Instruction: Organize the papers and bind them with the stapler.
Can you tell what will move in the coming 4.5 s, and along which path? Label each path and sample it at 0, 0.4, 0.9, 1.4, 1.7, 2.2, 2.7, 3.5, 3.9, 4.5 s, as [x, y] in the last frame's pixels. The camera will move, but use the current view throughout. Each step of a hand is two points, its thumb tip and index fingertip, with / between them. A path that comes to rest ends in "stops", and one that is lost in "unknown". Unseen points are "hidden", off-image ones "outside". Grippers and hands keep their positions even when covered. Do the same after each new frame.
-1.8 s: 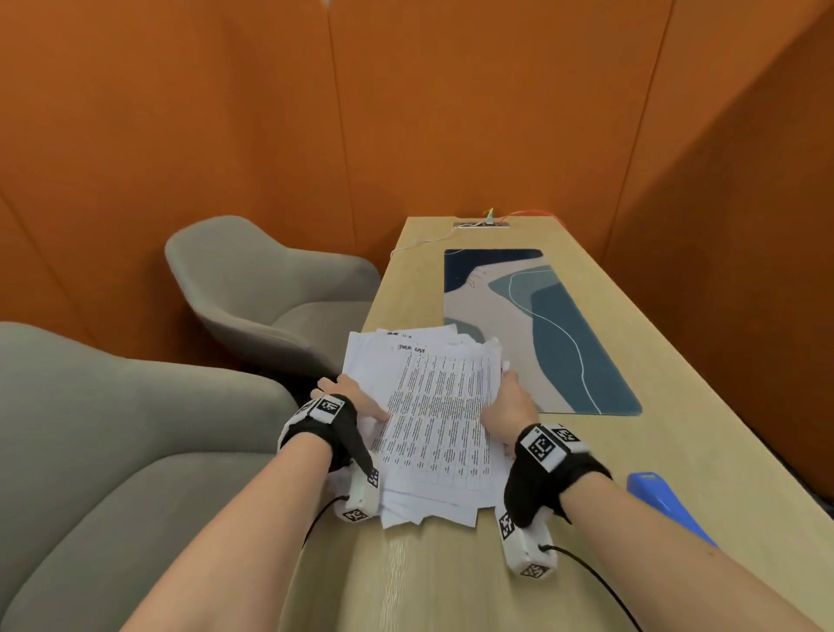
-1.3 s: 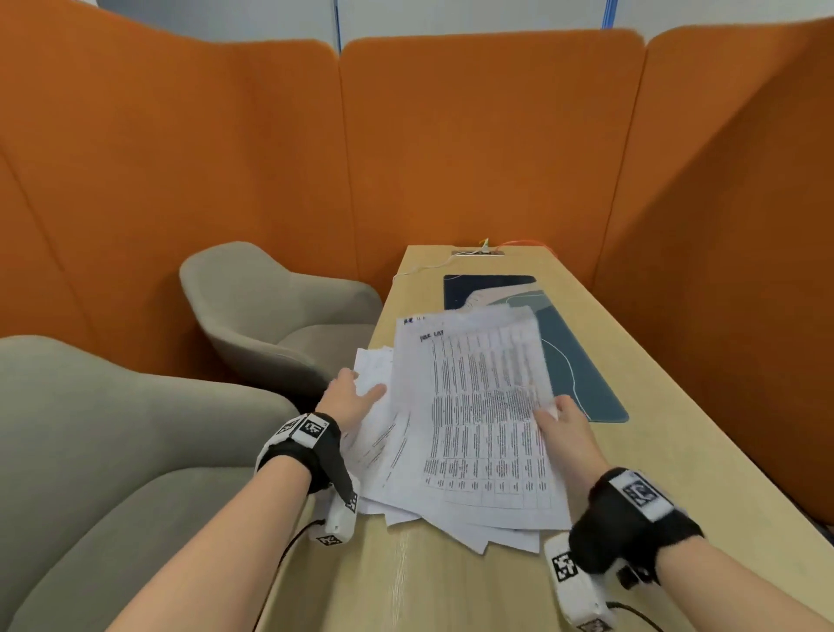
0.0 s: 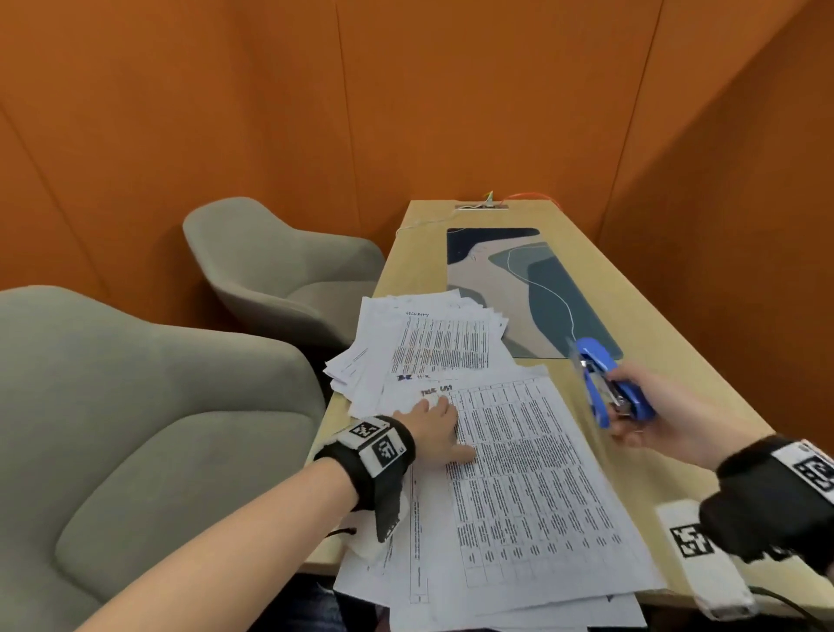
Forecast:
printed sheets headed Task List: [515, 482] [505, 502] [497, 502] [498, 501] [500, 499] [501, 495] [514, 489] [508, 494] [507, 498] [514, 499]
blue stapler: [606, 381] [529, 405] [479, 412] [474, 408] [478, 413] [461, 389] [566, 406] [555, 417] [534, 413] [530, 405]
left hand: [473, 453]/[451, 408] [463, 458]/[449, 413] [461, 456]/[436, 393] [463, 455]/[439, 393] [463, 454]/[438, 392] [464, 450]/[436, 389] [469, 453]/[449, 392] [517, 445]/[502, 388] stops
right hand: [603, 378]/[606, 397] [519, 395]/[520, 413] [480, 418]/[485, 403] [484, 408]/[486, 395] [470, 413]/[477, 392] [467, 403]/[475, 378] [566, 393]/[559, 397] [558, 404]/[562, 400] [541, 419]/[551, 391] [536, 420]/[555, 378]

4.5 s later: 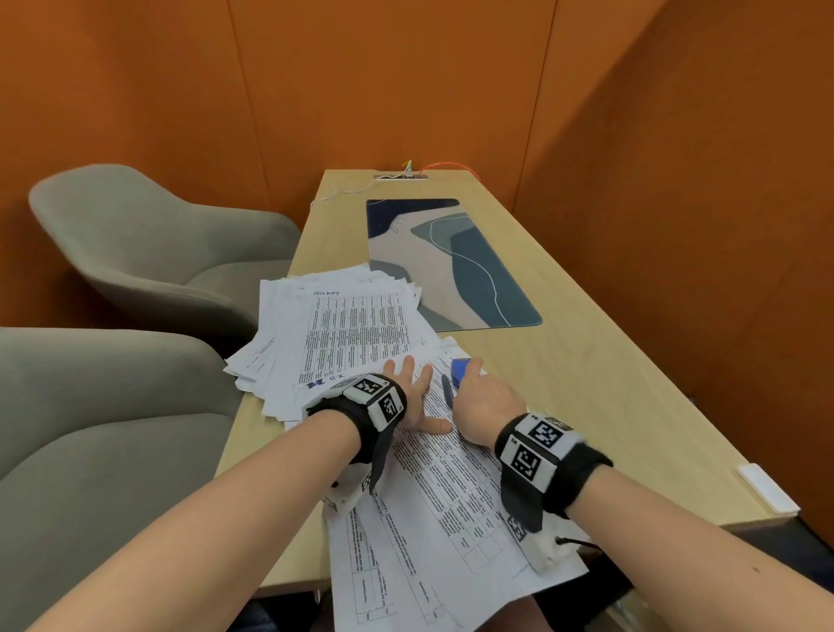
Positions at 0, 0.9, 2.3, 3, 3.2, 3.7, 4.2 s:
printed sheets headed Task List: [450, 476] [448, 470] [450, 465] [450, 444] [411, 434] [436, 431] [417, 418]
blue stapler: [460, 378] [463, 378] [460, 361] [504, 378] [527, 376] [558, 387] [541, 427]
left hand: [449, 428]/[426, 364] [449, 421]/[423, 359] [448, 413]/[420, 355] [403, 349]/[413, 330] [425, 320]/[439, 308] [500, 430]/[465, 371] [461, 447]/[464, 389]
right hand: [467, 394]/[482, 350] [461, 372]/[477, 357] [465, 366]/[477, 342] [502, 365]/[496, 360] [523, 363]/[515, 352] [555, 375]/[549, 348] [547, 430]/[520, 388]

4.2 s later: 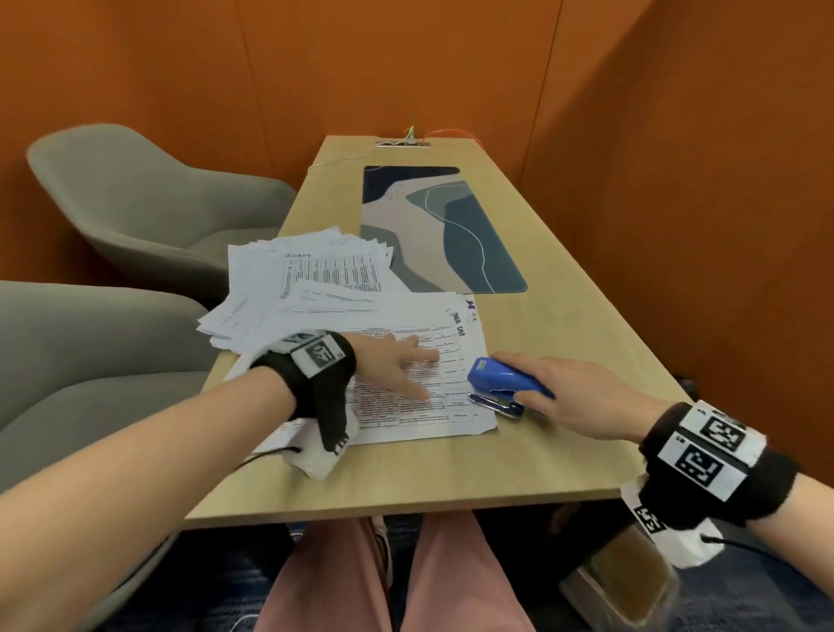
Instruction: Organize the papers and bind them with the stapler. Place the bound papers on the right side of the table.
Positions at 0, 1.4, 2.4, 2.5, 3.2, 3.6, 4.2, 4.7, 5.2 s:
printed sheets headed Task List: [378, 367] [374, 371] [374, 366] [373, 364] [355, 360] stops
blue stapler: [506, 384] [473, 383] [448, 372] [442, 367] [514, 326] [519, 336] [559, 364] [582, 387] [573, 372]
left hand: [427, 401]/[438, 349] [450, 416]/[444, 349] [445, 416]/[426, 336] [445, 415]/[420, 331] [507, 342]/[507, 343] [495, 339]/[494, 334] [499, 327]/[502, 325] [571, 327]/[579, 332] [794, 578]/[810, 593]
right hand: [511, 387]/[488, 347] [480, 392]/[466, 346] [458, 380]/[454, 354] [452, 375]/[451, 353] [518, 339]/[514, 304] [527, 351]/[525, 311] [574, 369]/[569, 351] [592, 362]/[610, 342] outside

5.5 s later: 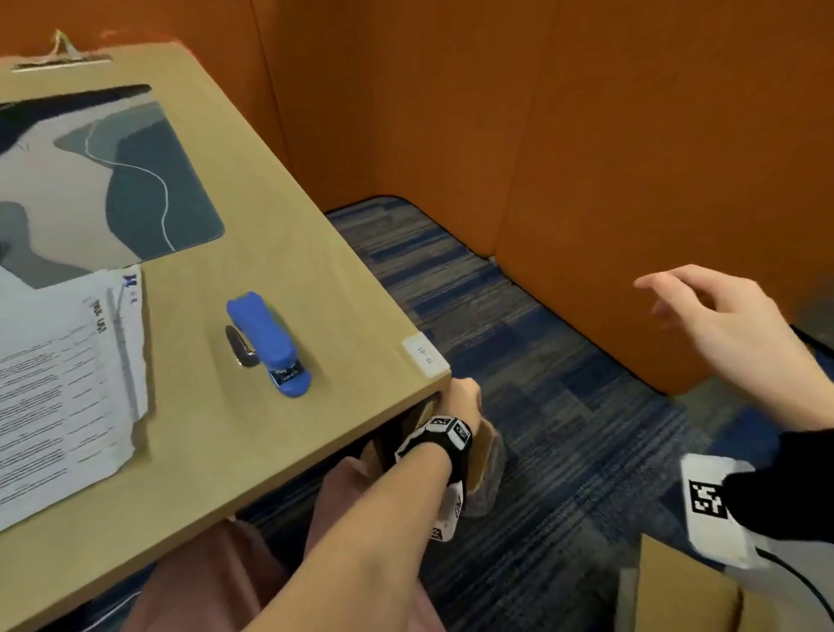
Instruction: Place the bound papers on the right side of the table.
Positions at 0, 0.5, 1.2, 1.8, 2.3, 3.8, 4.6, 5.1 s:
printed sheets headed Task List: [39, 397] [39, 397] [39, 397] [107, 398] [104, 387] outside outside outside
left hand: [470, 408]/[478, 407] [469, 382]/[476, 377] [243, 284]/[272, 284] outside outside outside unknown
right hand: [655, 272]/[627, 281] [628, 288]/[598, 300] [261, 103]/[251, 153] [74, 390]/[128, 380] [96, 364]/[82, 346] outside outside outside

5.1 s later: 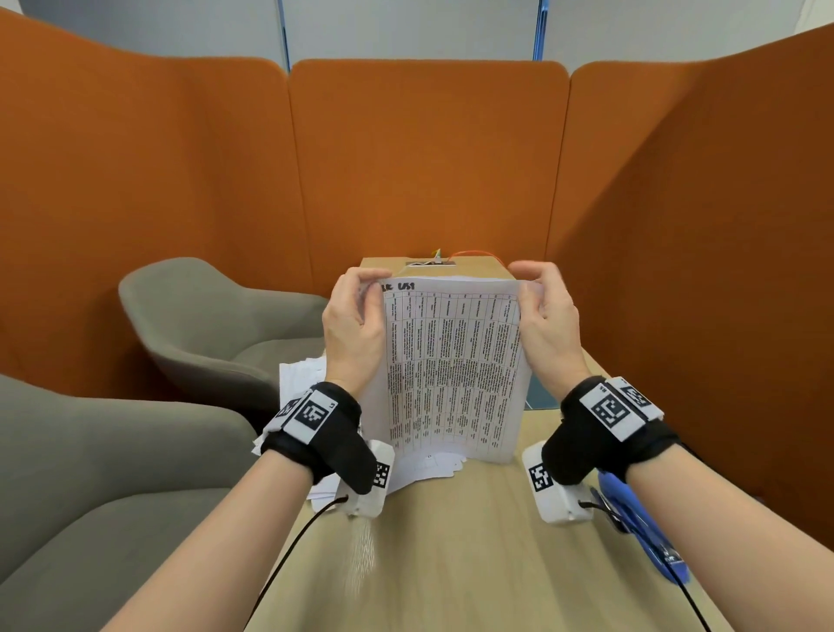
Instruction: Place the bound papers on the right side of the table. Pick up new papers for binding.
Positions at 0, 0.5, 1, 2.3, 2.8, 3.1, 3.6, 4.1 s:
printed sheets headed Task List: [450, 371] [445, 369] [441, 361] [474, 523] [465, 514] [452, 502] [459, 508] [464, 517]
blue stapler: [642, 525] [642, 525] hidden [636, 526] [474, 351] [432, 360] [416, 354] [409, 351]
left hand: [372, 284]/[386, 272] [374, 367]/[378, 361] [371, 358]/[381, 352] [389, 449]/[393, 430] [392, 419]/[398, 414] [394, 411]/[401, 415] [406, 406]/[407, 412] [404, 407]/[400, 392]
right hand: [526, 281]/[510, 265] [509, 366]/[500, 353] [505, 364]/[492, 346] [612, 504]/[634, 517] [462, 340]/[475, 339] [419, 344]/[436, 352] [411, 314]/[417, 347] [397, 315]/[406, 344]

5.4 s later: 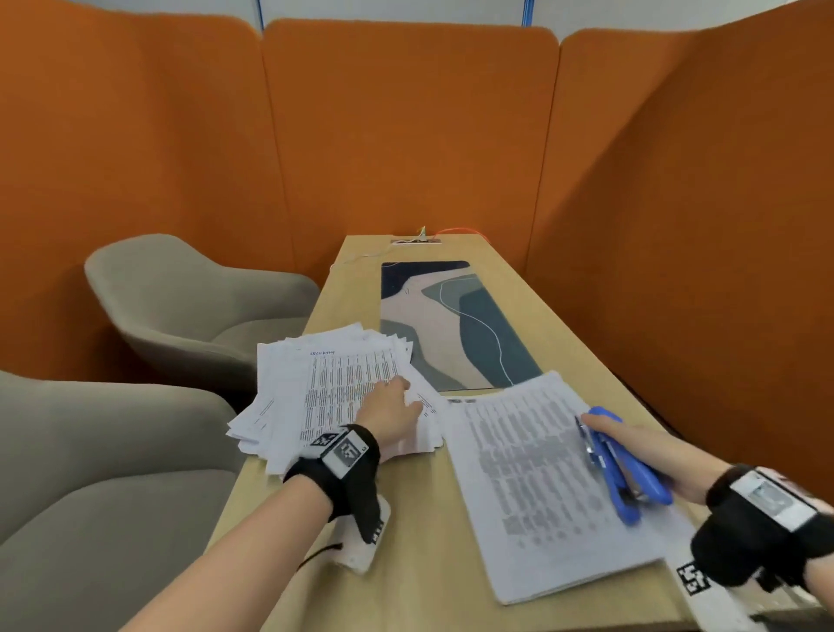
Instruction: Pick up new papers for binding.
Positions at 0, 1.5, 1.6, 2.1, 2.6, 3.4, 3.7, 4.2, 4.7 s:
printed sheets headed Task List: [545, 476] [589, 468] stops
blue stapler: [623, 463] [521, 451] [520, 454] [538, 445] [567, 408] [472, 475] [474, 469] [403, 455] [381, 460]
printed sheets with blue heading: [349, 391] [357, 393] [363, 401] [389, 471] [432, 512] [431, 528] [427, 527] [421, 539] [421, 543]
left hand: [421, 400]/[404, 379] [384, 404]/[365, 403] [374, 391]/[359, 394] [420, 440]/[423, 447] [394, 517]/[391, 498] [372, 453]/[370, 445] [363, 445]/[369, 436] [359, 490]/[343, 437] [362, 492]/[343, 437]
right hand: [577, 418]/[587, 458] [496, 401]/[493, 431] [496, 404]/[494, 433] [520, 392]/[510, 424] [541, 358]/[539, 391] [447, 423]/[440, 458] [443, 428]/[442, 453] [389, 450]/[405, 441] [373, 447]/[381, 429]

